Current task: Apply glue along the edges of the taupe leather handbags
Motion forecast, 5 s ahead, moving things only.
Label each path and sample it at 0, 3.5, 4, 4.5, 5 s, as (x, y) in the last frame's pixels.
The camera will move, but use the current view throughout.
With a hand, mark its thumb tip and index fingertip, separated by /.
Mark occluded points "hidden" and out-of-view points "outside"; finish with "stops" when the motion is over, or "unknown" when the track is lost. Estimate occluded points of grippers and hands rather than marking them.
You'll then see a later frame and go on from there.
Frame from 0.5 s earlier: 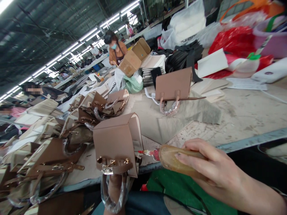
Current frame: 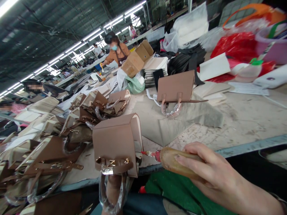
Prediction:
amber glue bottle with red nozzle: (178, 162) (179, 145) (181, 140) (179, 142) (183, 151)
right hand: (193, 164)/(178, 161) (180, 147)/(173, 142) (181, 143)/(173, 139) (179, 146)/(171, 140) (180, 151)/(171, 145)

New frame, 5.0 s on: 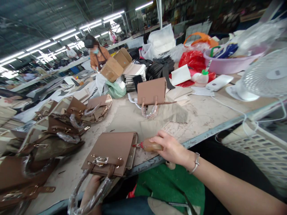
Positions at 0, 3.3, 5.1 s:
taupe leather handbag: (111, 155) (94, 174) (109, 171)
amber glue bottle with red nozzle: (152, 145) (181, 135) (171, 120)
left hand: (106, 166)/(108, 162) (80, 193)/(74, 162) (88, 149)/(87, 147)
right hand: (158, 147)/(150, 143) (116, 154)/(94, 158) (173, 126)/(170, 113)

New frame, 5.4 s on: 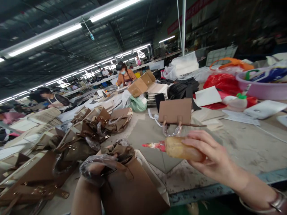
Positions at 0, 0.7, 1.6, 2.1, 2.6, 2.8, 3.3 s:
taupe leather handbag: (130, 185) hidden (136, 190) stops
amber glue bottle with red nozzle: (181, 148) (170, 154) (175, 161) (175, 156) (174, 156) (178, 162) (177, 163)
right hand: (191, 152)/(183, 142) (185, 155)/(172, 156) (192, 161)/(176, 162) (188, 157)/(175, 158) (189, 157)/(175, 158) (195, 163)/(179, 164) (195, 164)/(179, 166)

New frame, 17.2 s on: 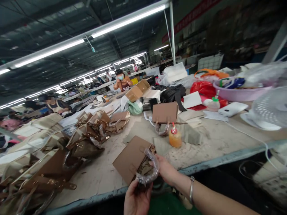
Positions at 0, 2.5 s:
taupe leather handbag: (135, 161) (115, 153)
left hand: (139, 181)/(137, 175) (106, 175)/(115, 168)

